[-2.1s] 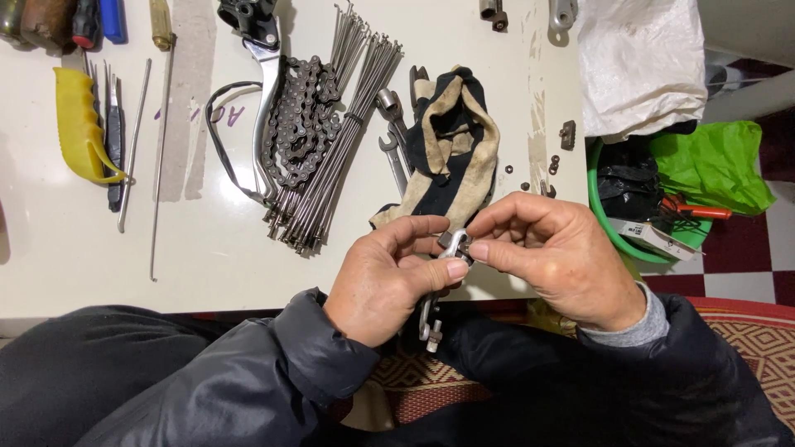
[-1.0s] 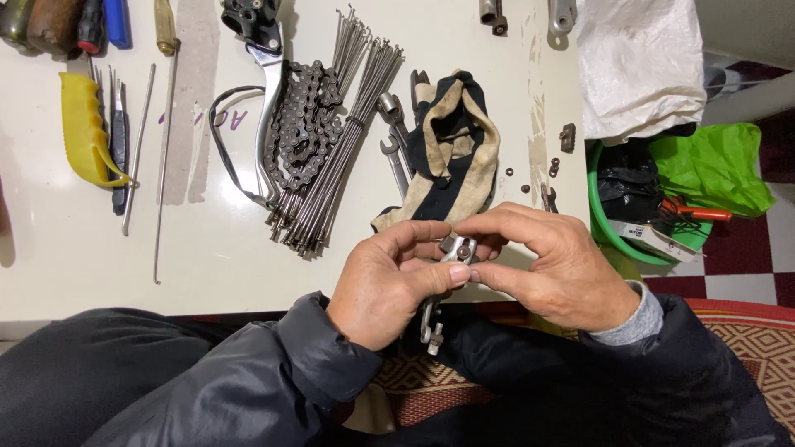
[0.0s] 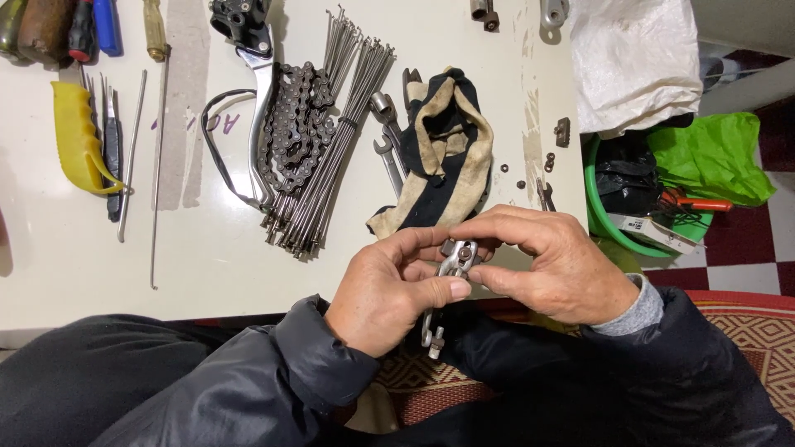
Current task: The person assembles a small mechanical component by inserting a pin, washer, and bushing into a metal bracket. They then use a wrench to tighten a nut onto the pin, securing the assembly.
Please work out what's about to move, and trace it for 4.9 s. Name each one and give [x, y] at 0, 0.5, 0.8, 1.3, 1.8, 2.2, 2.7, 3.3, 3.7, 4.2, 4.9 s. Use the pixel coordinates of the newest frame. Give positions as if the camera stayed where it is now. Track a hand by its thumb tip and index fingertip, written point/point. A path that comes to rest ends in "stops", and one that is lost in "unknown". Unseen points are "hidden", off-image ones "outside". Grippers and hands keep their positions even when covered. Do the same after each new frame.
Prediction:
silver metal brake caliper bracket: [447, 277] [446, 276] [444, 273] [441, 274] [440, 274] [441, 273] [443, 274] [444, 276] [440, 267] stops
small dark cap nut: [520, 185] [520, 185] [520, 185] [520, 185] [520, 185] [520, 185] [520, 185] [527, 183] [532, 181] [498, 223] [493, 227]
left hand: [464, 288]/[458, 235] [462, 290]/[456, 235] [459, 286]/[451, 234] [457, 285]/[445, 232] [458, 283]/[444, 234] [457, 283]/[443, 230] [459, 283]/[444, 232] [460, 284]/[445, 234] [457, 274]/[443, 223] [444, 261]/[438, 225] [453, 274]/[441, 220]
right hand: [470, 272]/[445, 233] [468, 271]/[445, 233] [466, 273]/[446, 230] [540, 172]/[541, 165] [504, 172]/[508, 164] [539, 157]/[538, 155] [547, 161]/[541, 152] [524, 181]/[525, 181] [535, 181]/[531, 172] [500, 230]/[490, 214] [501, 230]/[485, 220]

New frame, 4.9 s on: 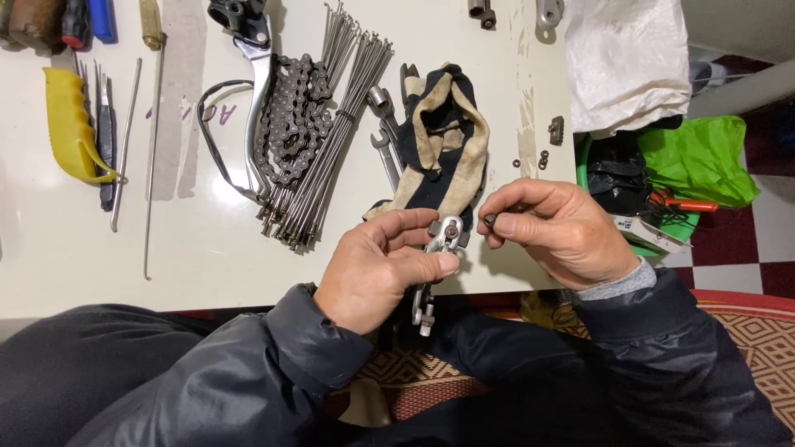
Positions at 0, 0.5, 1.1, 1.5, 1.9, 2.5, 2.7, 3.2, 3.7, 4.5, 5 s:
small dark cap nut: [489, 220] [484, 223] [533, 168] [512, 168] stops
small dark hex nut: [543, 160] [543, 160] [543, 160] [543, 160] [543, 160] [555, 151] [503, 223] [458, 249] stops
left hand: [451, 265]/[439, 213] [451, 266]/[440, 216] [450, 270]/[437, 221] [449, 271]/[435, 223] [453, 273]/[440, 226] [462, 269]/[440, 218] [459, 269]/[440, 222] [458, 277]/[444, 227] stops
right hand: [498, 223]/[482, 213] [491, 228]/[478, 214] [537, 169]/[536, 168] [551, 153]/[547, 143] [559, 170]/[555, 170] [562, 160]/[559, 153] [513, 226]/[499, 220] [468, 245]/[456, 238] [457, 250]/[456, 241] [459, 250]/[452, 241] [457, 253]/[449, 238]

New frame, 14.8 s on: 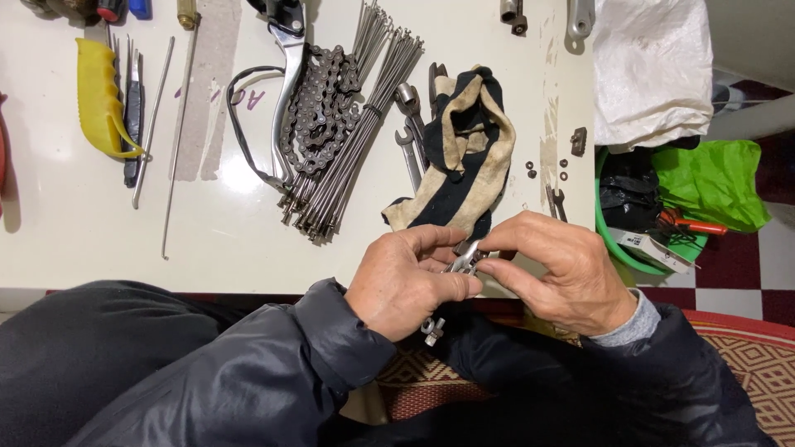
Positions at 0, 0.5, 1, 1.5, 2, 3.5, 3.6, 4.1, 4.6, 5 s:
right hand: [479, 261]/[477, 247] [480, 262]/[480, 250] [483, 266]/[480, 239] [479, 265]/[483, 255] [483, 262]/[482, 259] [483, 290]/[461, 245] [482, 289]/[460, 246] [488, 291]/[463, 241] [486, 274]/[480, 260] [489, 263]/[483, 258]

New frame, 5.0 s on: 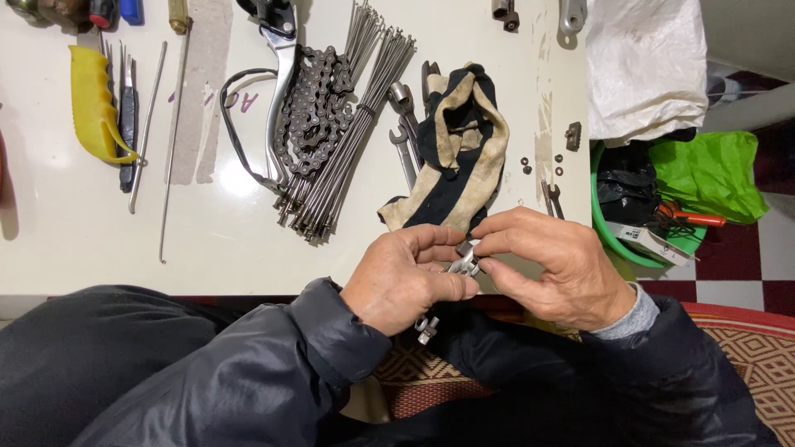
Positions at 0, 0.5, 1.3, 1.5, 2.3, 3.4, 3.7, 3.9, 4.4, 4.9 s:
silver metal brake caliper bracket: [456, 272] [454, 271] [454, 269] [455, 270] [455, 269] [454, 269] [459, 270] [461, 271] [454, 272] [449, 288]
left hand: [476, 289]/[466, 238] [476, 289]/[464, 233] [475, 285]/[468, 229] [478, 285]/[465, 224] [476, 284]/[459, 223] [470, 277]/[452, 223] [475, 282]/[456, 226] [476, 283]/[456, 221] [474, 282]/[461, 227] [470, 297]/[455, 238]
right hand: [484, 260]/[478, 256] [477, 257]/[477, 251] [475, 250]/[478, 247] [484, 253]/[474, 245] [476, 250]/[473, 246] [583, 217]/[584, 212] [563, 230]/[569, 220] [567, 229]/[570, 215] [564, 202]/[565, 202] [474, 172]/[489, 174]

